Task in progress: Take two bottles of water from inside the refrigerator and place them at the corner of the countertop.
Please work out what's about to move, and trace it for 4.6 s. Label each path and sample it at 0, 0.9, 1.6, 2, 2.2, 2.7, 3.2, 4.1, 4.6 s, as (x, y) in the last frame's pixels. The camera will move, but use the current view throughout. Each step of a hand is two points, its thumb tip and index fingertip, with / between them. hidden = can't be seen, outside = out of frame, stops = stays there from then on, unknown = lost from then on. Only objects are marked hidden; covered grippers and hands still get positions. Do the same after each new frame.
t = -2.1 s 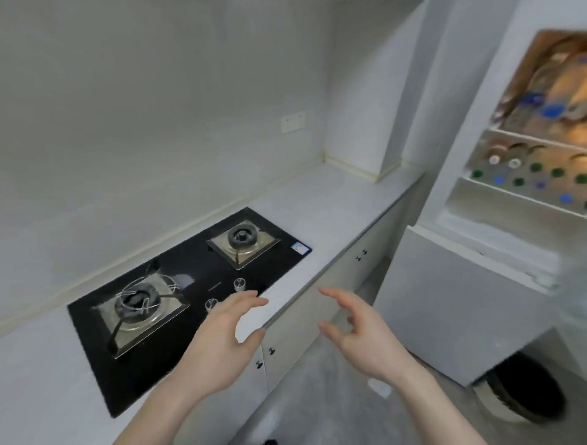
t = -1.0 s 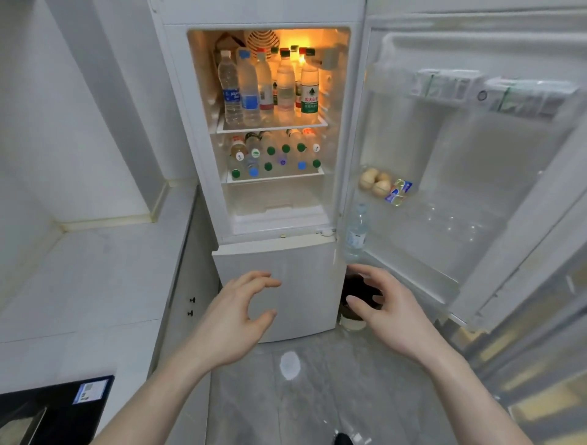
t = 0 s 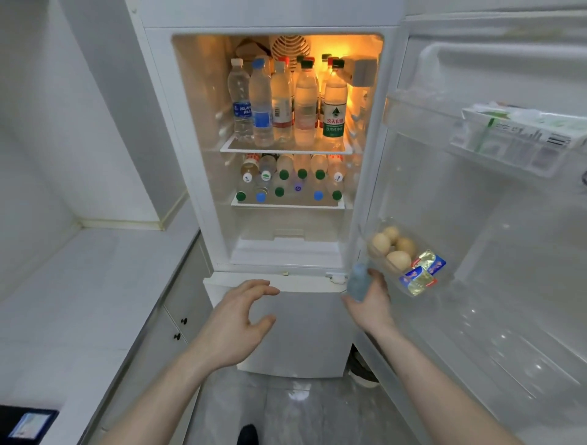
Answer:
pale blue bottle with light blue cap: (359, 282) (320, 236) (297, 200) (296, 208) (294, 218) (266, 293) outside hidden hidden
water bottle with blue cap and blue label: (261, 103) (261, 103) (262, 105) (254, 113) (240, 141) (188, 318) outside hidden hidden
left hand: (272, 314)/(279, 291) (273, 159)/(273, 144) (269, 96)/(253, 77) (262, 108)/(244, 85) (247, 129)/(226, 103) (204, 311)/(182, 283) outside unknown
right hand: (343, 297)/(362, 277) (301, 236)/(313, 213) (282, 193)/(293, 170) (280, 199)/(295, 184) (278, 211)/(293, 195) (248, 293)/(257, 271) outside/(113, 439) unknown

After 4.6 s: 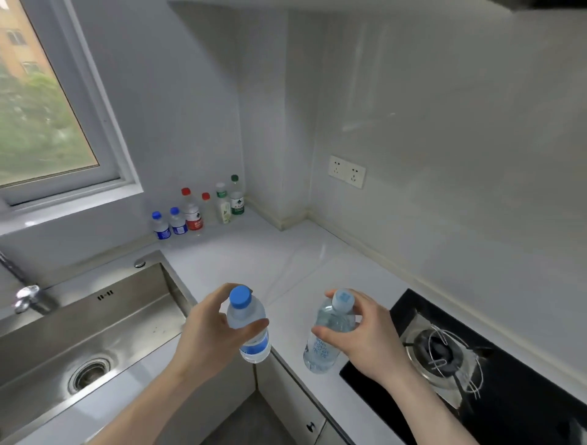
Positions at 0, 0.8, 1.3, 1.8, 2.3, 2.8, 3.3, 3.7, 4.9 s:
pale blue bottle with light blue cap: (329, 332) (271, 275) (244, 259) (234, 248) (210, 241) (196, 240) stops
water bottle with blue cap and blue label: (249, 325) (185, 245) (161, 224) (161, 214) (161, 210) (157, 208) (155, 205) (151, 203) (171, 205)
left hand: (266, 324)/(252, 295) (198, 248)/(186, 235) (177, 226)/(165, 220) (175, 218)/(164, 214) (171, 211)/(166, 212) (168, 211)/(163, 209) (168, 208)/(161, 208) (160, 212)/(154, 203) (267, 262)/(279, 253)
right hand: (314, 330)/(326, 300) (249, 257)/(254, 237) (216, 238)/(223, 223) (209, 227)/(215, 215) (190, 221)/(195, 210) (178, 220)/(182, 210) (179, 217)/(181, 206) (180, 219)/(183, 208) (290, 285)/(302, 268)

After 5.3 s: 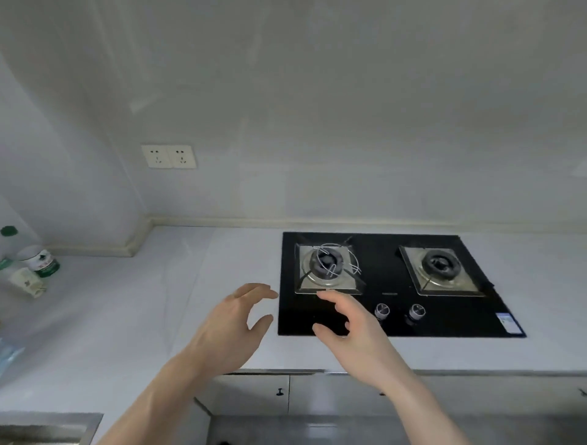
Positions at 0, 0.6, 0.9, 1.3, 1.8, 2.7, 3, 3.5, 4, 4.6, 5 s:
left hand: (267, 313)/(278, 294) (510, 345)/(532, 333) outside outside unknown
right hand: (316, 323)/(317, 289) outside outside outside unknown

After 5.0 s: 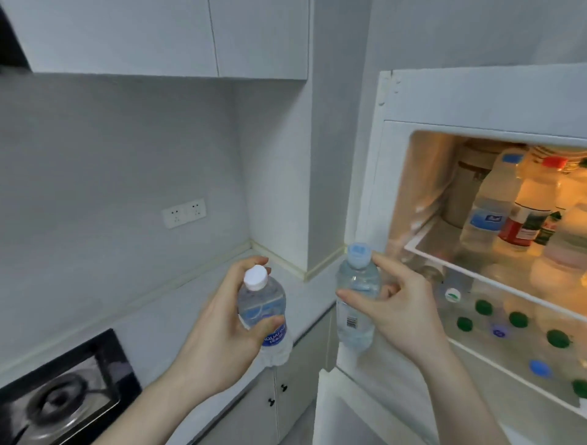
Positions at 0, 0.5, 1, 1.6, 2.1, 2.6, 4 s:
water bottle with white cap and dark blue label: (264, 315) outside hidden hidden hidden hidden hidden
pale blue bottle with light blue cap and barcode label: (358, 297) outside outside hidden hidden hidden hidden
left hand: (279, 316)/(268, 264) outside unknown
right hand: (342, 295)/(355, 256) outside unknown

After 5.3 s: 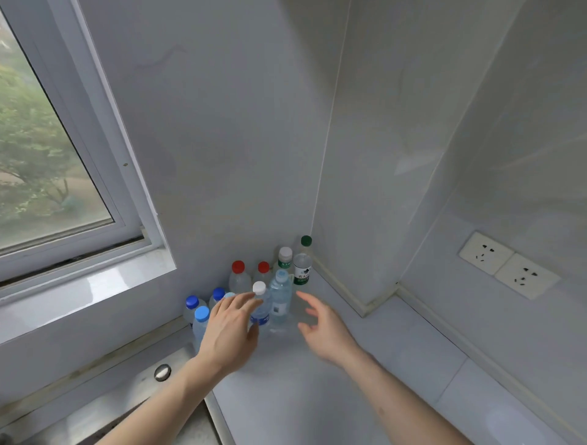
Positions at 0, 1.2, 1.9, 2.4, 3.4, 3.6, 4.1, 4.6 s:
left hand: (255, 323)/(261, 299) outside unknown

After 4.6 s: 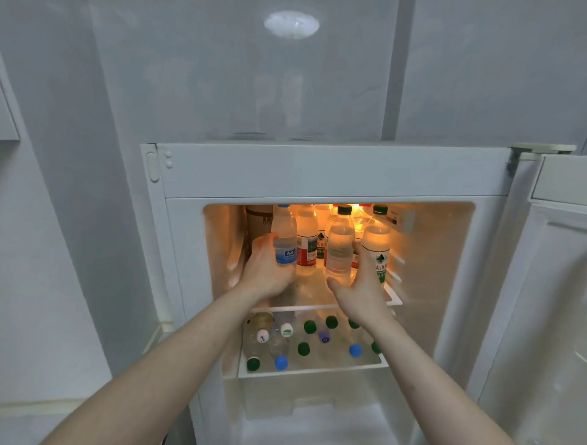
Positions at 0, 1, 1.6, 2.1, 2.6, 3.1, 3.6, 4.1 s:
water bottle with blue cap and blue label: (284, 243) (283, 253) (173, 416) hidden hidden hidden hidden hidden
clear water bottle with green cap: (340, 246) (326, 246) (259, 311) hidden hidden hidden hidden hidden
left hand: (294, 265)/(286, 245) (304, 257)/(283, 237) outside/(167, 403) unknown
right hand: (327, 277)/(350, 239) (316, 255)/(334, 239) (236, 349)/(270, 296) unknown

